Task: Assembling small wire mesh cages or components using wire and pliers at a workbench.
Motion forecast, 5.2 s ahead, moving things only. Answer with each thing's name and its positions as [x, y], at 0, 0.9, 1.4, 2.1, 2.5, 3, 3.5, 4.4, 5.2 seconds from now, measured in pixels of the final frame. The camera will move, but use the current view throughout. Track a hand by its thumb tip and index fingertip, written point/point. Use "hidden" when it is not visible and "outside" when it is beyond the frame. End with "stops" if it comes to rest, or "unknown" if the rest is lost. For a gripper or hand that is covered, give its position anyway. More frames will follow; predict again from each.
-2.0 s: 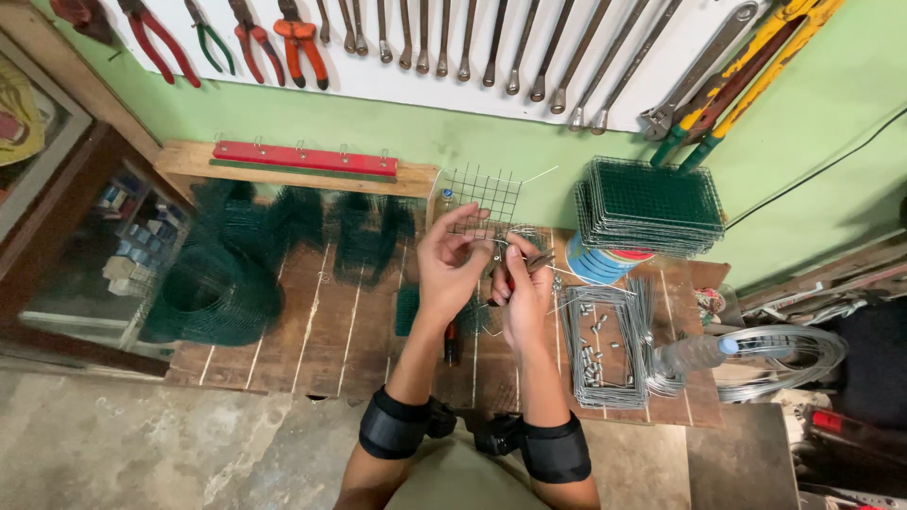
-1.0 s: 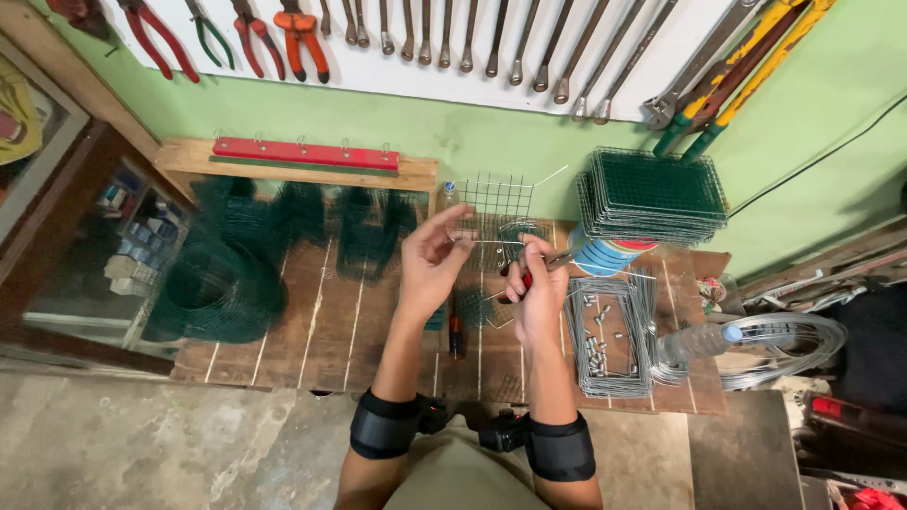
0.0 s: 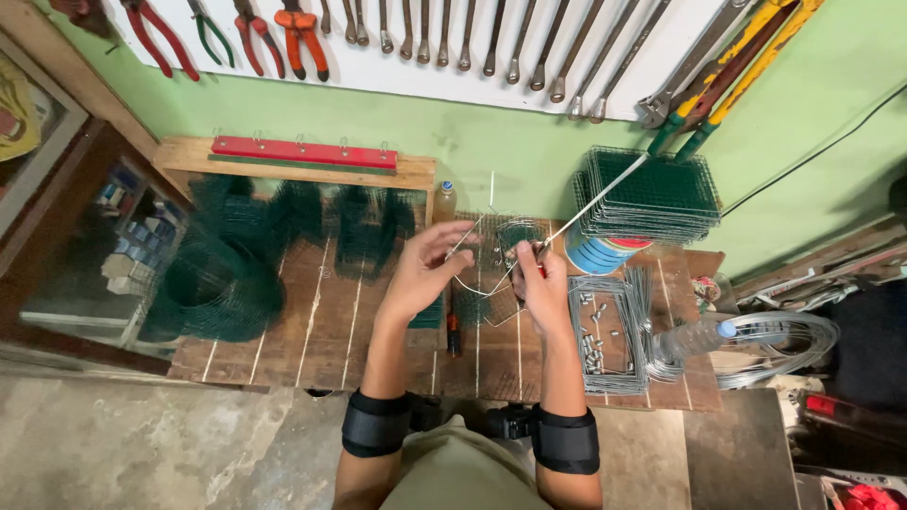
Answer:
small mesh panel with bent wire frame: [486, 255] [489, 222] [495, 213] [490, 214] [486, 215] [487, 219] stops
red and black pliers: [533, 271] [532, 261] [528, 260] [515, 260] [514, 267] [513, 262] [516, 266] stops
right hand: [521, 246]/[512, 257] [517, 241]/[514, 244] [516, 239]/[508, 245] [508, 239]/[502, 247] [497, 243]/[490, 252] [502, 245]/[497, 254] [501, 247]/[495, 254] [503, 248]/[498, 263] [499, 248]/[497, 264]

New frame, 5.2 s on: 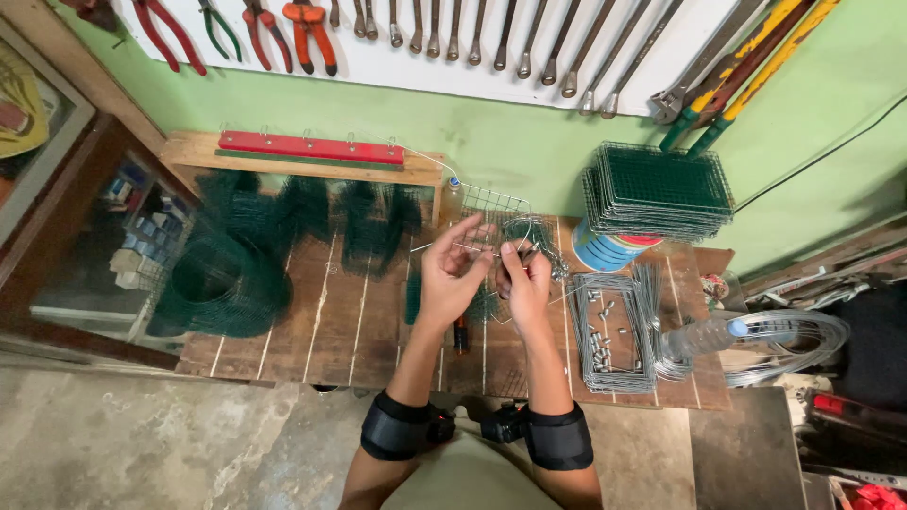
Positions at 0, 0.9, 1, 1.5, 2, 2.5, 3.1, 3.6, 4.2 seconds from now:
small mesh panel with bent wire frame: [495, 220] [510, 218] [508, 216] [501, 221] [502, 221] [510, 218] [513, 218] [509, 221] [505, 221]
red and black pliers: [522, 269] [543, 263] [541, 263] [534, 269] [533, 267] [543, 265] [543, 268] [539, 279] [536, 280]
left hand: [489, 255]/[479, 216] [479, 255]/[482, 239] [476, 249]/[478, 236] [468, 244]/[456, 219] [466, 243]/[464, 234] [480, 259]/[478, 226] [483, 257]/[475, 237] [478, 248]/[438, 210] [475, 243]/[440, 226]
right hand: [508, 245]/[505, 261] [532, 240]/[530, 255] [530, 240]/[529, 255] [522, 243]/[522, 260] [521, 242]/[521, 260] [532, 241]/[526, 255] [532, 244]/[527, 259] [524, 252]/[519, 266] [518, 252]/[519, 269]

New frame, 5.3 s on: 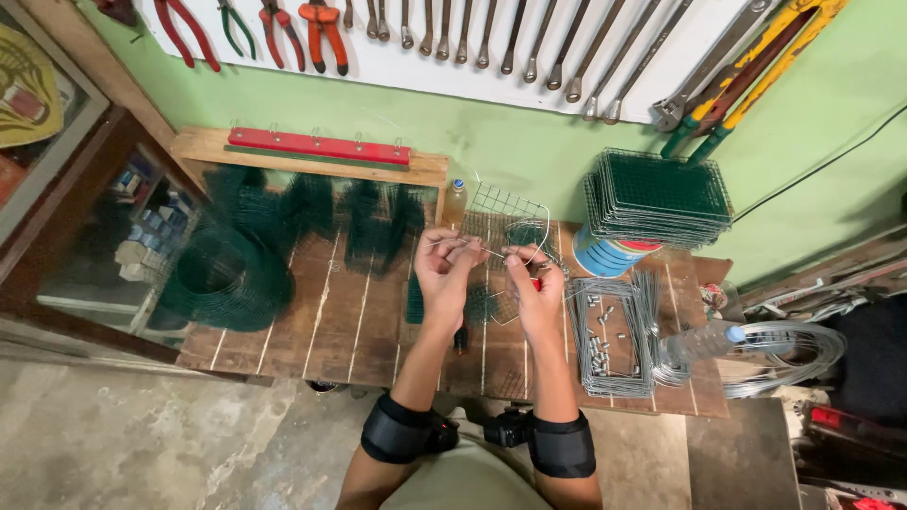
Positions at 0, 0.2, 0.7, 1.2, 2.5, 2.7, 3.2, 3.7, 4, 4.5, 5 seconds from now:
small mesh panel with bent wire frame: [506, 221] [510, 224] [522, 227] [494, 215] [475, 208] [477, 209] [472, 230] [463, 237] [441, 243] [422, 256] [415, 275]
red and black pliers: [536, 279] [541, 277] [549, 275] [542, 275] [543, 334] [543, 329] [540, 332] [537, 334] [538, 336] [532, 337] [541, 333]
left hand: [474, 244]/[456, 234] [479, 250]/[464, 243] [491, 255]/[474, 248] [465, 245]/[451, 245] [449, 235]/[436, 236] [452, 240]/[437, 233] [451, 231]/[442, 216] [431, 224]/[426, 207] [424, 222]/[424, 211] [411, 229]/[414, 218] [409, 245]/[404, 225]
right hand: [513, 258]/[506, 255] [518, 253]/[515, 254] [528, 251]/[531, 256] [528, 251]/[522, 246] [565, 312]/[546, 319] [566, 310]/[549, 313] [561, 314]/[544, 320] [554, 317]/[540, 314] [558, 318]/[545, 320] [534, 311]/[533, 310] [453, 340]/[456, 325]

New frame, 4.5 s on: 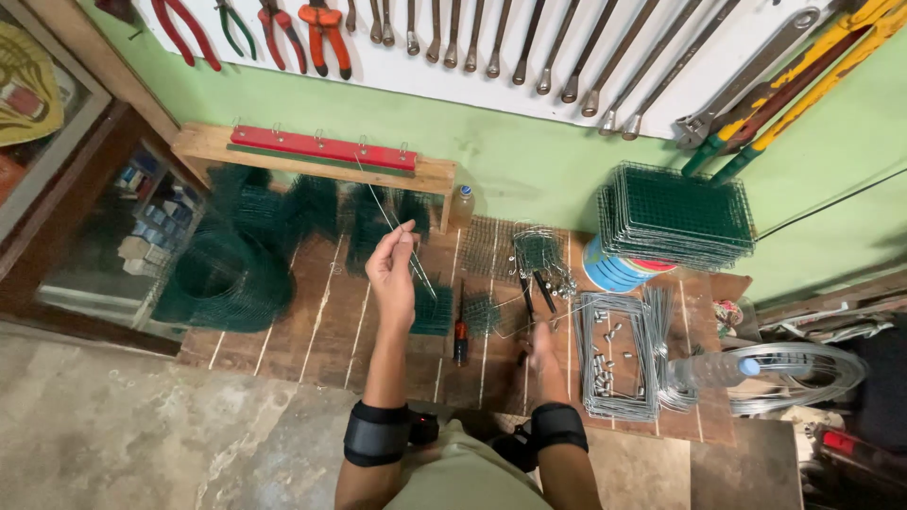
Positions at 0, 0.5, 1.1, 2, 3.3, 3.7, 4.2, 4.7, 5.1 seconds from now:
small mesh panel with bent wire frame: [417, 265] [409, 284] [405, 278] [440, 276] [522, 274] [542, 278] [566, 277] [575, 281] [577, 278]
orange and black screwdriver: [461, 330] [459, 327] [453, 335] [501, 306] [746, 303] [818, 315] outside outside outside
left hand: [407, 237]/[411, 225] [404, 253]/[401, 232] [413, 248]/[413, 233] [448, 252]/[452, 237] [536, 247]/[544, 239] [554, 256]/[561, 241] [580, 255]/[585, 239] [592, 260]/[597, 246] [594, 256]/[605, 242]
right hand: [537, 319]/[536, 317] [451, 345]/[456, 330] [452, 347]/[465, 344] [538, 318]/[538, 288] [637, 293]/[608, 276] [656, 288]/[624, 271] [687, 285]/[652, 269] [715, 285]/[673, 272] [716, 289]/[662, 267]

